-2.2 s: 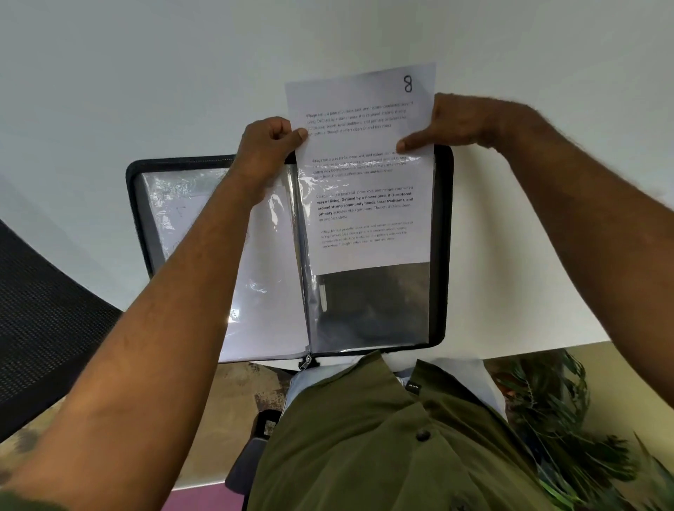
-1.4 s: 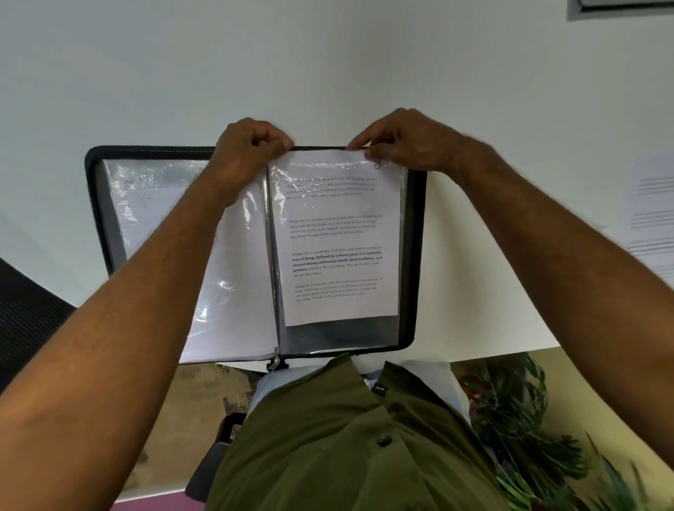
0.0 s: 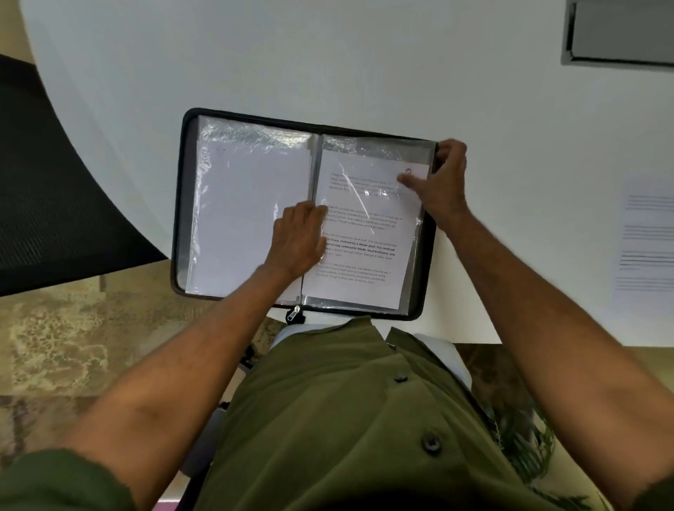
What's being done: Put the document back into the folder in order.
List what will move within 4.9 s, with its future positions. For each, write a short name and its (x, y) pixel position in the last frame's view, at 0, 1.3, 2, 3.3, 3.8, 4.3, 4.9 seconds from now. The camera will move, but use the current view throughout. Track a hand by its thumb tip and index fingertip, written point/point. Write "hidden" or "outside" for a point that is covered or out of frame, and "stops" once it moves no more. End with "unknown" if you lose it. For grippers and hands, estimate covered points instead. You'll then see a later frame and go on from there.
printed sheet numbered 8: (364, 232) (270, 222) (243, 222) stops
printed sheet numbered 9: (647, 244) (647, 244) (647, 244) (634, 235) (631, 235) (620, 237) (631, 243)
left hand: (321, 243)/(319, 212) (214, 217)/(235, 228) (328, 238)/(310, 208) (650, 226)/(641, 186) (648, 225)/(639, 199) (639, 235)/(626, 194) outside/(647, 206)
right hand: (398, 179)/(436, 152) (251, 266)/(249, 254) (407, 250)/(426, 219) (652, 283)/outside (636, 285)/outside (623, 293)/outside (624, 294)/outside

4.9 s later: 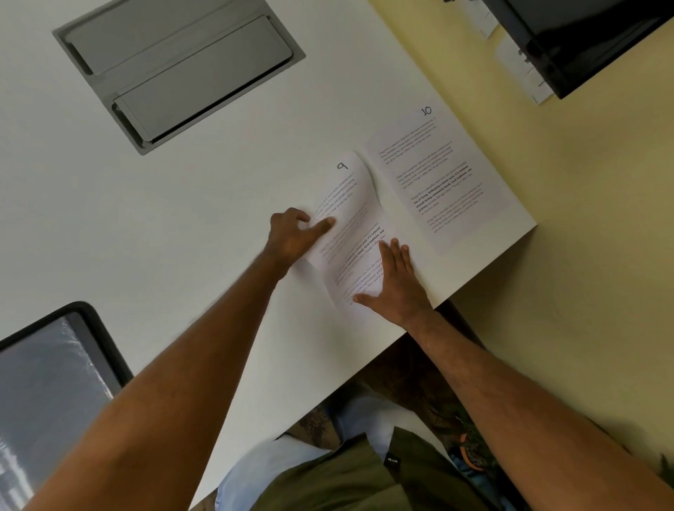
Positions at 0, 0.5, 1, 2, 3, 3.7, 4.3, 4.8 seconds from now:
printed sheet numbered 9: (348, 234) (321, 257) (152, 351) outside outside outside outside outside
left hand: (329, 216)/(303, 214) (304, 271)/(309, 254) (161, 331)/(172, 321) outside outside outside outside outside
right hand: (352, 298)/(387, 242) (343, 289)/(377, 247) (249, 288)/(267, 272) outside outside outside/(7, 267) outside/(12, 253) outside/(4, 278)

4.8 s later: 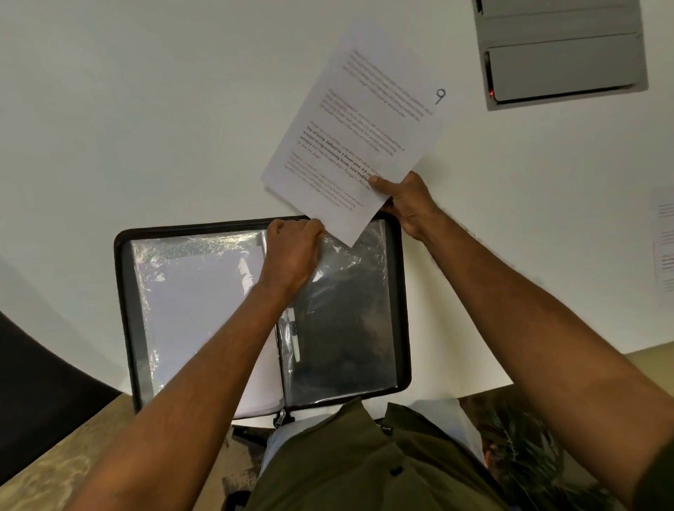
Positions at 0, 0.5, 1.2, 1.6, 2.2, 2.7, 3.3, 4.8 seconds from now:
printed sheet numbered 9: (356, 135) (346, 157) (340, 158) (338, 156) (327, 203) (329, 233) (331, 270) (337, 322)
left hand: (315, 231)/(319, 239) (316, 226)/(318, 230) (289, 222)/(285, 227) (275, 207)/(276, 205) (277, 205)/(270, 217) (275, 203)/(267, 215) (276, 211)/(279, 199) (296, 296)/(277, 255)
right hand: (369, 182)/(373, 168) (364, 193)/(363, 177) (365, 193)/(360, 174) (366, 188)/(361, 168) (354, 191)/(348, 181) (350, 194)/(347, 186) (350, 208)/(333, 194) (364, 273)/(383, 247)

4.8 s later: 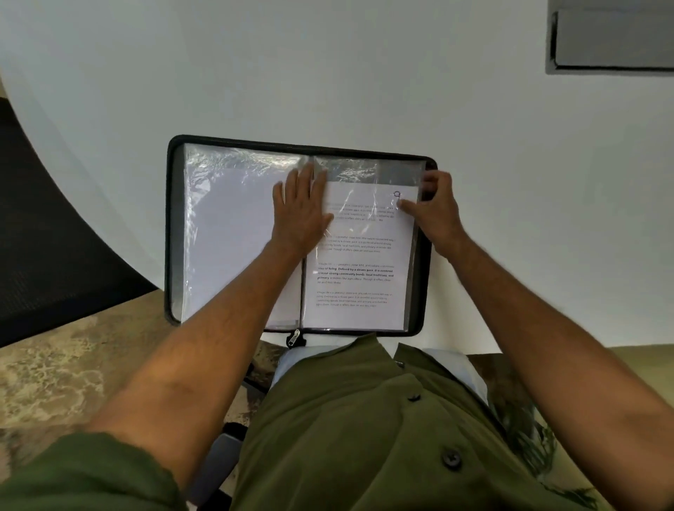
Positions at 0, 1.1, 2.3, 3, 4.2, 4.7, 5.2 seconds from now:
black zip folder with clear sleeves: (304, 237) (300, 253) (299, 240) stops
printed sheet numbered 9: (361, 258) (279, 235) (236, 230) stops
left hand: (327, 225)/(316, 181) (250, 262)/(268, 266) (346, 295)/(345, 266) (575, 288)/(579, 251) outside outside (606, 257)/(603, 250)
right hand: (398, 206)/(420, 185) (274, 280)/(270, 271) (414, 305)/(408, 279) (628, 303)/(639, 282) outside outside (642, 274)/(638, 272)

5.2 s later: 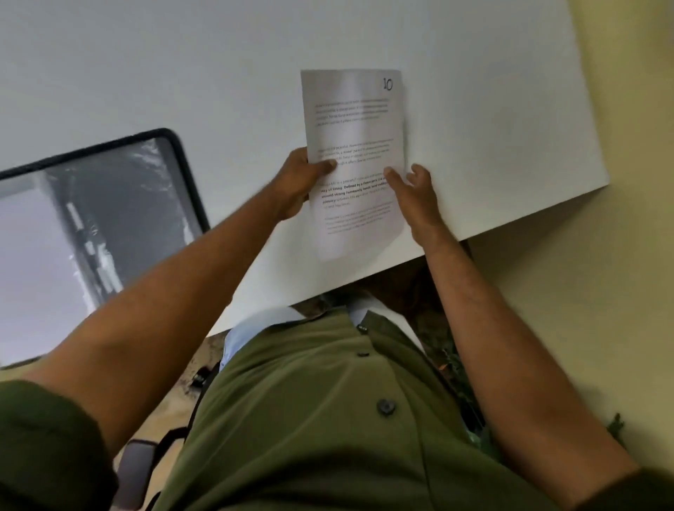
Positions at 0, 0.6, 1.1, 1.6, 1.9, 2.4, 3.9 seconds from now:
printed sheet numbered 10: (355, 163) (114, 215) (56, 190) (103, 102) (97, 84) (72, 63) (70, 113)
left hand: (329, 167)/(335, 160) (108, 207)/(115, 200) (43, 189)/(52, 187) (85, 203)/(82, 175) (71, 196)/(75, 188) (86, 189)/(90, 167) (55, 159)/(66, 164)
right hand: (382, 170)/(407, 167) (174, 212)/(180, 203) (115, 197)/(135, 187) (149, 144)/(164, 130) (139, 125)/(157, 108) (114, 97)/(123, 81) (102, 105)/(115, 99)

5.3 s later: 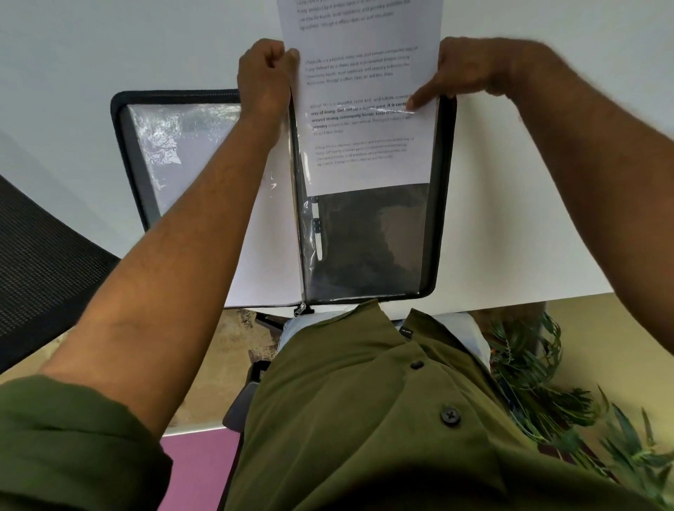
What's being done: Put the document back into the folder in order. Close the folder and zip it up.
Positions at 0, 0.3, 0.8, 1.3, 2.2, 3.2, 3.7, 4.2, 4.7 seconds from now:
black zip folder with clear sleeves: (295, 202) (295, 202) (295, 202) (295, 202) (295, 202) (304, 223) (324, 231) (305, 217) (293, 202)
printed sheet numbered 9: (258, 227) (258, 227) (258, 227) (258, 227) (258, 227) (289, 321) (380, 330) hidden hidden
printed sheet numbered 10: (363, 84) (371, 103) (365, 158) (365, 198) (364, 215) (364, 215) (364, 215) hidden hidden
left hand: (290, 54)/(290, 64) (310, 81)/(296, 88) (298, 80)/(304, 63) (316, 95)/(317, 89) (240, 235)/(179, 223) (210, 278)/(215, 290) (330, 274)/(330, 284) (392, 270)/(391, 268) (223, 266)/(212, 250)
right hand: (409, 106)/(402, 83) (411, 35)/(412, 24) (401, 71)/(396, 49) (412, 102)/(386, 109) (388, 242)/(398, 198) (410, 283)/(410, 249) (410, 279)/(412, 248) (426, 260)/(420, 244) (395, 286)/(409, 257)

